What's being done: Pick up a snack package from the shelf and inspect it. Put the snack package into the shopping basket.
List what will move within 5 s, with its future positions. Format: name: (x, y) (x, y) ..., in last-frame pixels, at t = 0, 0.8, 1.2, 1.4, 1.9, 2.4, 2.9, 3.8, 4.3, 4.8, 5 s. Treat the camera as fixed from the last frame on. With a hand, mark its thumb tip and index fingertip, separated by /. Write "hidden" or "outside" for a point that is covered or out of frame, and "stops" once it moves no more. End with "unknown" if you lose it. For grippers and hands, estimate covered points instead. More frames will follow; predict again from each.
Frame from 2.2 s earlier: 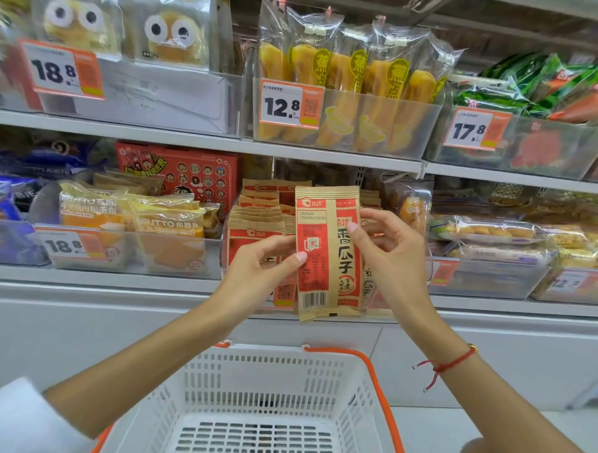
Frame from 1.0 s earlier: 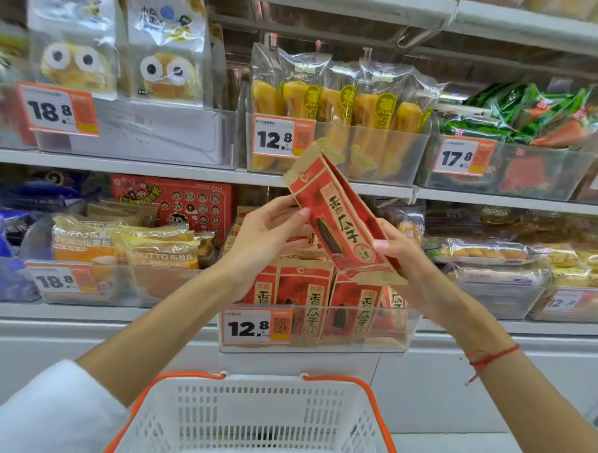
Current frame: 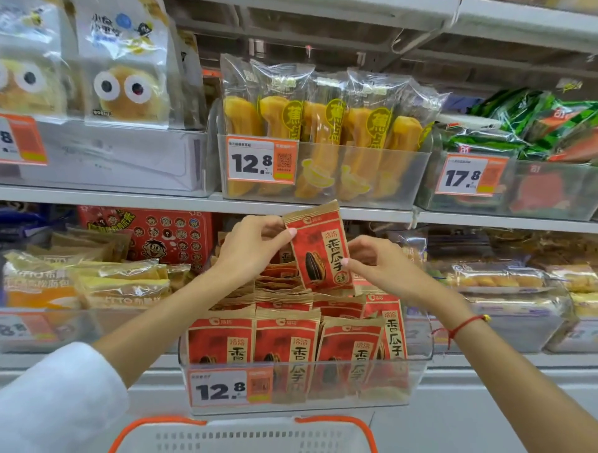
red and tan sunflower seed packet: (320, 248) (335, 287) (332, 289) (332, 291) (332, 291) hidden hidden hidden hidden hidden hidden
red and tan sunflower seed packet: hidden hidden hidden hidden (326, 268) (332, 261) (326, 221) hidden hidden outside outside
left hand: (296, 228)/(297, 234) (322, 278)/(317, 276) (322, 277)/(319, 276) (318, 260)/(316, 255) (323, 282)/(316, 246) (321, 269)/(306, 233) (318, 230)/(315, 215) (279, 393)/(291, 365) (271, 452)/(279, 431) outside outside
right hand: (338, 260)/(335, 251) (338, 297)/(332, 287) (339, 282)/(338, 281) (343, 263)/(347, 265) (341, 293)/(336, 289) (346, 246)/(349, 251) (338, 230)/(348, 196) (321, 337)/(327, 319) (309, 406)/(321, 406) outside outside

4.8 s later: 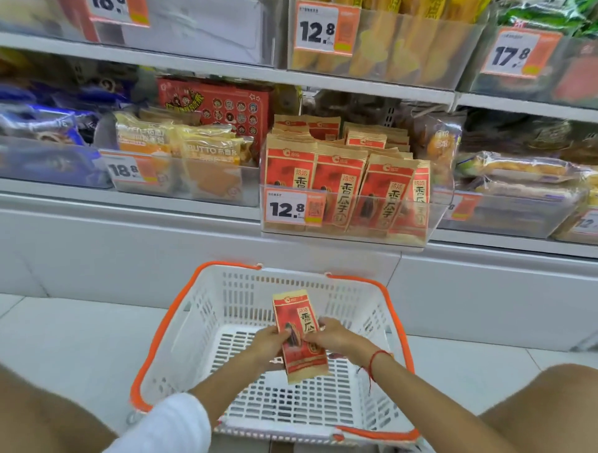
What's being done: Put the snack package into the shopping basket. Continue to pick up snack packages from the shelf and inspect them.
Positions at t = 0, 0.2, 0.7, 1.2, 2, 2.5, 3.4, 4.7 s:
red and tan sunflower seed packet: (300, 335) (299, 333) (267, 345) stops
red and tan sunflower seed packet: (366, 141) (366, 141) (366, 141) (366, 141) (363, 150) (361, 155) (383, 89) (347, 182)
left hand: (292, 330)/(294, 336) (291, 332)/(292, 342) (286, 314)/(289, 314) (333, 205)/(339, 205) (356, 135)/(358, 124) (356, 150)/(354, 130) (371, 102)/(374, 91) (334, 178)/(341, 170)
right hand: (301, 333)/(303, 329) (305, 329)/(306, 326) (308, 313)/(301, 316) (356, 221)/(347, 224) (378, 152)/(376, 137) (368, 164)/(379, 136) (401, 85)/(403, 69) (374, 152)/(371, 157)

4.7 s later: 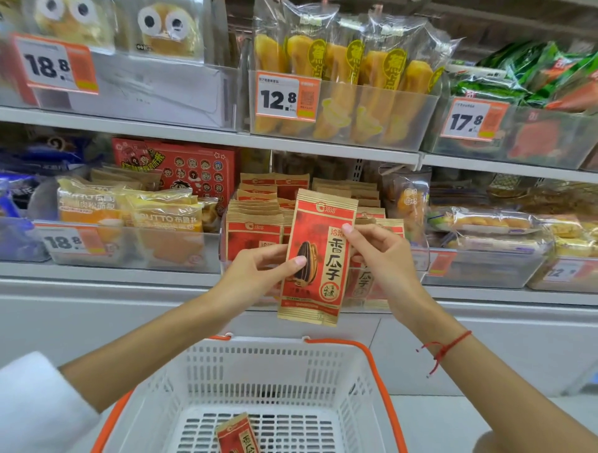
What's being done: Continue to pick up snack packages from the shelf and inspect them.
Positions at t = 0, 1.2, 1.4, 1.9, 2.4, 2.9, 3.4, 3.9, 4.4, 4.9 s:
red and tan sunflower seed packet: (318, 257) (307, 232) (302, 228) (301, 244) (303, 229) (326, 267) (315, 245) (306, 234) (321, 235) (312, 237)
left hand: (303, 255)/(311, 244) (295, 245)/(292, 226) (297, 242)/(285, 216) (314, 242)/(283, 208) (298, 238)/(291, 225) (309, 264)/(319, 243) (294, 246)/(300, 229) (292, 239)/(291, 224) (297, 229)/(299, 220) (293, 239)/(283, 223)
right hand: (344, 225)/(342, 231) (321, 257)/(324, 231) (312, 256)/(327, 225) (306, 281)/(298, 262) (288, 274)/(333, 220) (343, 230)/(351, 217) (331, 240)/(341, 216) (328, 245)/(332, 217) (332, 259)/(319, 238) (351, 230)/(341, 226)

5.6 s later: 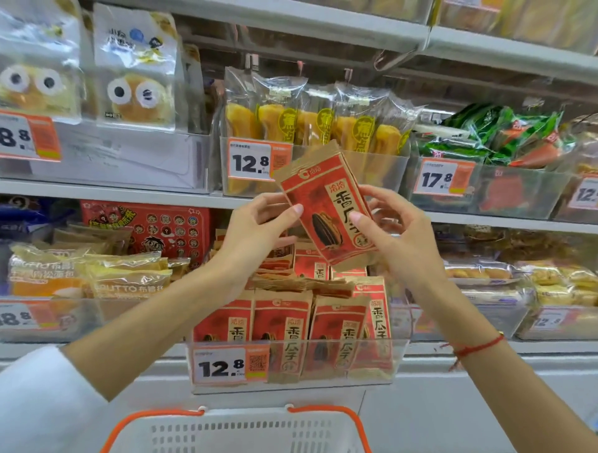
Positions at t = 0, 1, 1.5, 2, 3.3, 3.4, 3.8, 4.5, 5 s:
red and tan sunflower seed packet: (329, 207) (316, 264) (315, 274) (318, 284) hidden hidden hidden hidden hidden
red and tan sunflower seed packet: (311, 266) (311, 266) (311, 266) (312, 260) (316, 199) (310, 206) (278, 280) (293, 332) (290, 331)
left hand: (299, 205)/(298, 194) (304, 248)/(297, 254) (309, 260)/(303, 263) (309, 260)/(295, 234) (298, 217)/(297, 199) (294, 222)/(296, 204) (257, 293)/(257, 271) (269, 336)/(273, 318) (268, 339)/(272, 316)
right hand: (351, 211)/(352, 187) (321, 272)/(323, 271) (318, 265)/(320, 270) (317, 273)/(323, 254) (327, 223)/(335, 205) (325, 224)/(329, 207) (300, 289)/(299, 273) (322, 284)/(320, 280) (313, 294)/(314, 284)

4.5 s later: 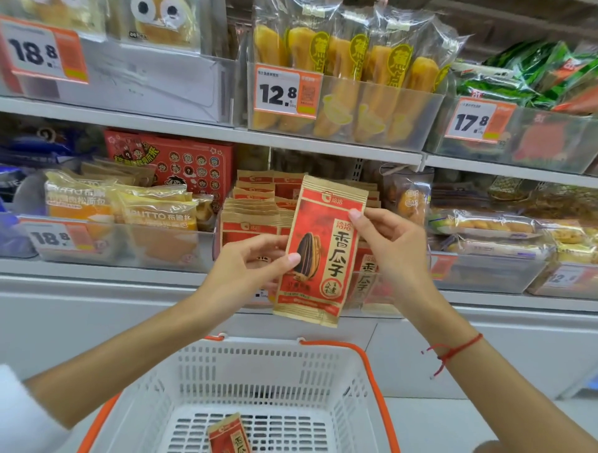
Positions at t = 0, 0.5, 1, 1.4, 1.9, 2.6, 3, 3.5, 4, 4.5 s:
red and tan sunflower seed packet: (320, 250) (318, 250) (294, 215) (292, 215) (290, 233) (300, 211) (320, 246) (315, 234) (299, 212) (301, 220)
left hand: (296, 255)/(300, 240) (294, 259)/(299, 241) (275, 228)/(276, 210) (292, 229)/(279, 200) (314, 237)/(277, 202) (287, 227)/(281, 202) (298, 248)/(298, 224) (297, 244)/(290, 210) (285, 231)/(272, 204) (284, 213)/(290, 198)
right hand: (350, 210)/(348, 208) (341, 218)/(342, 208) (325, 236)/(323, 213) (300, 249)/(315, 219) (302, 271)/(289, 255) (283, 266)/(330, 209) (337, 220)/(345, 210) (329, 229)/(340, 200) (304, 245)/(323, 208) (313, 247)/(315, 221)

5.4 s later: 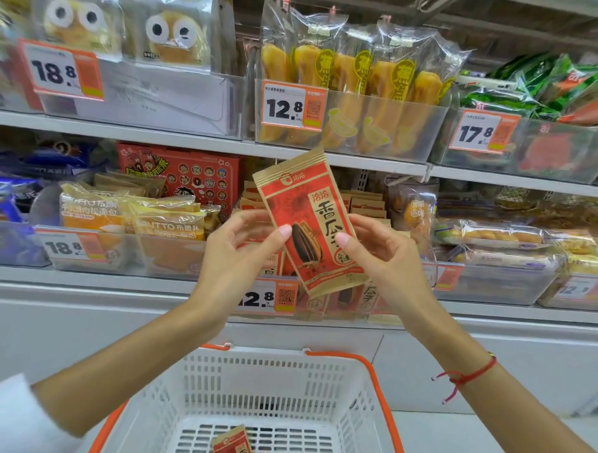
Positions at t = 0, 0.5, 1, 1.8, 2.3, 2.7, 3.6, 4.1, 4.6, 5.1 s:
red and tan sunflower seed packet: (311, 222) (362, 158) (330, 181) (338, 198) (342, 204) (345, 231) hidden hidden hidden hidden
red and tan sunflower seed packet: (337, 206) (337, 206) (337, 206) (337, 206) (337, 206) (337, 206) (347, 201) (347, 147) (312, 239) (318, 273)
left hand: (290, 228)/(278, 212) (325, 163)/(322, 143) (300, 156)/(302, 149) (316, 178)/(317, 176) (335, 187)/(331, 192) (342, 224)/(341, 222) (337, 209)/(328, 193) (331, 161)/(327, 149) (296, 238)/(301, 218) (295, 262)/(310, 255)
right hand: (341, 236)/(336, 214) (383, 167)/(383, 145) (365, 181)/(352, 185) (352, 209)/(348, 211) (352, 208)/(347, 211) (353, 209)/(349, 211) (367, 187)/(363, 183) (378, 173)/(386, 151) (339, 231)/(333, 227) (343, 237)/(342, 229)

